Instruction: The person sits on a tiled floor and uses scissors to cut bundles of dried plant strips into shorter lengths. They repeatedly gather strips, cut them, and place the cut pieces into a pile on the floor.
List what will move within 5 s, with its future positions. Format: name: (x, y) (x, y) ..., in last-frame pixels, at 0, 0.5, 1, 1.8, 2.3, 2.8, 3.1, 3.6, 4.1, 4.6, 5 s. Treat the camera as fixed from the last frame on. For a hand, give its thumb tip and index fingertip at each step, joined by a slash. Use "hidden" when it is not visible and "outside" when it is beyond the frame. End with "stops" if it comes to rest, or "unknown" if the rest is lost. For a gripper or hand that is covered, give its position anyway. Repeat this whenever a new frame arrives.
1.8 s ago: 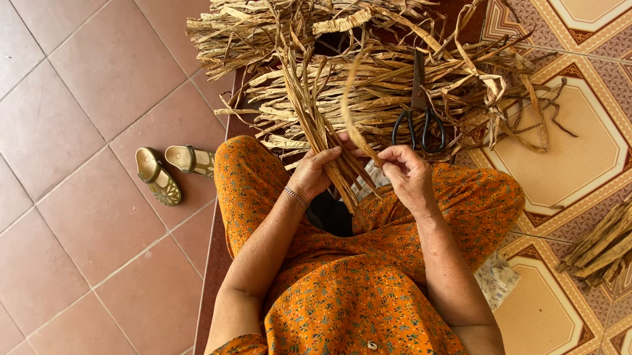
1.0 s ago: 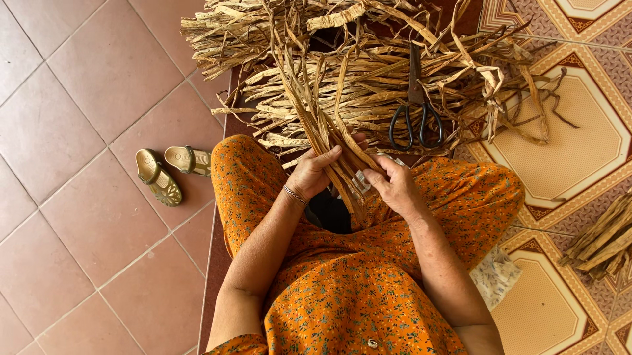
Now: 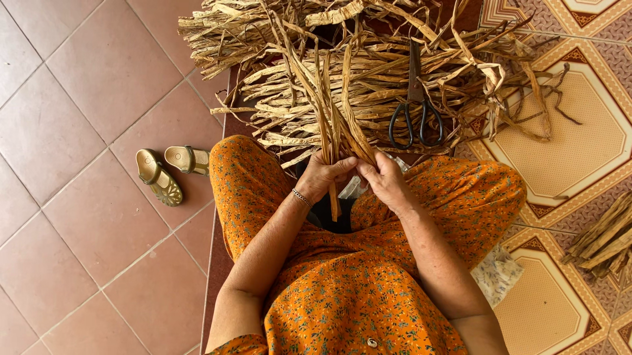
bundle of dried plant strips: (334, 133) (320, 130) (321, 124) (329, 138) (327, 141) (286, 126) (299, 150) (315, 160) (297, 155) (271, 143) (254, 145)
left hand: (352, 159)/(352, 155) (316, 127)/(332, 132) (339, 132)/(342, 118) (352, 161)/(354, 168) (301, 215)/(302, 225) (191, 246)/(200, 253) (215, 233)/(198, 188) (348, 152)/(337, 108) (330, 135)/(334, 133) (293, 114)/(297, 114) (271, 104)/(274, 113)
right hand: (362, 162)/(357, 160) (354, 182)/(349, 179) (403, 163)/(373, 159) (388, 145)/(358, 154) (332, 95)/(328, 104) outside/(337, 14) (391, 43)/(370, 79) (384, 90)/(350, 102) (430, 54)/(416, 59) (409, 118)/(420, 111) (405, 111)/(426, 94)

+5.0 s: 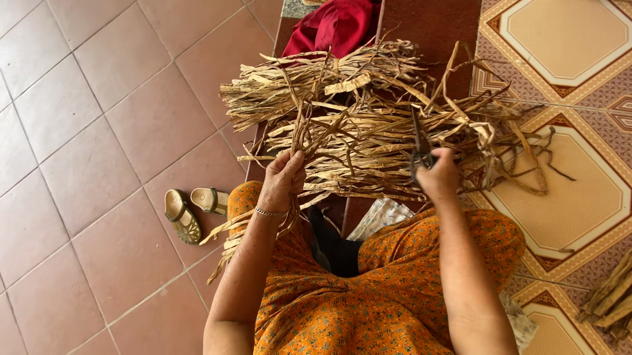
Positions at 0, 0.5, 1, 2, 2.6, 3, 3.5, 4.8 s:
black-handled scissors: (423, 151) (391, 207) (356, 188) (372, 187) (371, 191) (391, 190) (391, 183) (375, 213)
bundle of dried plant strips: (281, 187) (282, 182) (290, 184) stops
left hand: (298, 156)/(300, 163) (301, 152)/(301, 154) (311, 160)/(311, 162) (317, 176)/(323, 173) (317, 175)/(321, 176) (309, 170)/(313, 170) (320, 183)/(323, 182) (316, 173)/(320, 177)
right hand: (413, 171)/(431, 156) (402, 224)/(375, 208) (354, 200)/(351, 182) (383, 202)/(360, 179) (374, 210)/(364, 184) (392, 205)/(370, 184) (409, 191)/(367, 180) (380, 229)/(361, 212)

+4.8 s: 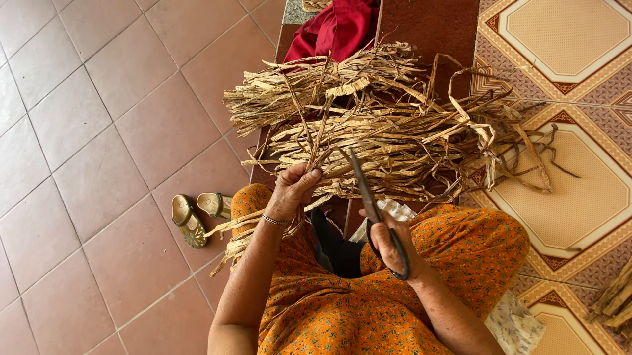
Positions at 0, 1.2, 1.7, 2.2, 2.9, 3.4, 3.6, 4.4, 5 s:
black-handled scissors: (373, 211) (377, 224) (336, 209) (347, 191) (356, 195) (401, 161) (403, 162) (410, 172) (410, 172)
bundle of dried plant strips: (293, 187) (279, 176) (275, 182) (278, 188) (277, 184) (275, 176) (283, 166) (306, 130) (413, 148)
left hand: (316, 173)/(319, 177) (298, 156)/(299, 156) (294, 169)/(294, 168) (289, 175)/(287, 180) (288, 167)/(287, 173) (298, 173)/(295, 155) (305, 153)/(311, 152) (210, 13)/(231, 36) (381, 57)/(384, 68)
right hand: (379, 227)/(361, 211) (400, 237)/(359, 222) (368, 207)/(315, 216) (364, 192)/(326, 201) (374, 202)/(334, 201) (384, 174)/(409, 160) (393, 184)/(415, 163) (353, 214)/(351, 202) (467, 279)/(471, 276)

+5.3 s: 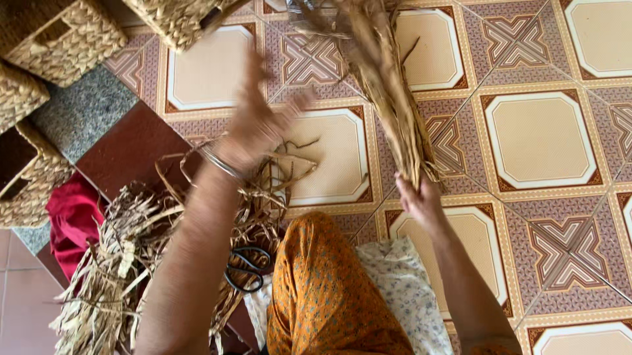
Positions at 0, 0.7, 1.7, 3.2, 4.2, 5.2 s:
black-handled scissors: (229, 262) (229, 262) (229, 262) (259, 188) (283, 174) (285, 176)
bundle of dried plant strips: hidden hidden hidden (243, 276) (169, 302) outside
left hand: (303, 107)/(264, 55) (228, 264)/(224, 245) (213, 321)/(200, 318) (219, 302)/(226, 288) (156, 325)/(159, 324) outside
right hand: (400, 180)/(397, 175) (403, 162)/(428, 142) unknown

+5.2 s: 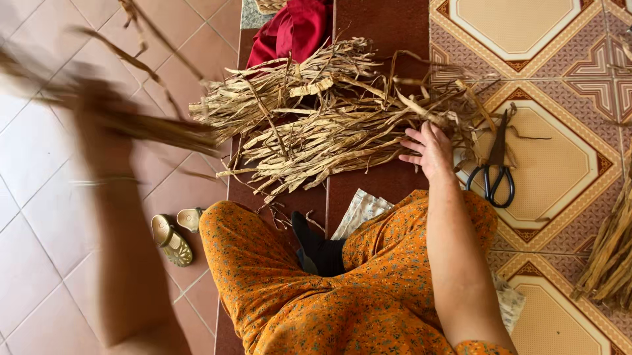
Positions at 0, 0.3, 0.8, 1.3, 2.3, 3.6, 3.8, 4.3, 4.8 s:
bundle of dried plant strips: (114, 116) (302, 165) (315, 171) (312, 175) (316, 179) (317, 178) (315, 172) (327, 175) (336, 171)
left hand: (156, 98)/(161, 99) (306, 148)/(309, 146) (327, 167)/(334, 167) (309, 155)/(322, 150) (330, 185)/(327, 174) (311, 157)/(312, 154) (311, 156)/(314, 159) (309, 162)/(312, 163) (332, 186)/(331, 186)
right hand: (421, 125)/(425, 123) (382, 163)/(379, 160) (338, 180)/(336, 174) (345, 198)/(345, 188) (345, 197)/(341, 197) (337, 205)/(331, 197) (335, 213)/(333, 203) (339, 203)/(336, 200) (341, 198)/(336, 194)

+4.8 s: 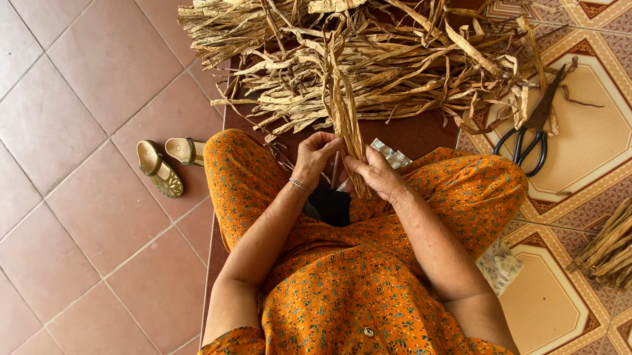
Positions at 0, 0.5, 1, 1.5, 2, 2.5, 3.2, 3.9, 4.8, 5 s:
bundle of dried plant strips: (347, 126) (314, 122) (310, 125) (329, 125) (350, 117) (352, 124) (348, 111) (299, 138) (395, 81) (383, 103)
left hand: (339, 142)/(338, 142) (335, 117)/(348, 121) (344, 127)/(347, 124) (334, 121)/(357, 133) (347, 164)/(336, 162) (348, 175)/(346, 177) (340, 163)/(334, 162) (276, 75)/(282, 84) (392, 104)/(381, 89) (388, 123)/(380, 107)
right hand: (349, 157)/(343, 151) (373, 144)/(354, 151) (372, 141)/(361, 136) (360, 158)/(349, 166) (355, 154)/(347, 157) (354, 149)/(348, 150) (353, 157)/(350, 158) (331, 199)/(337, 198) (399, 133)/(408, 121) (427, 111)/(438, 101)

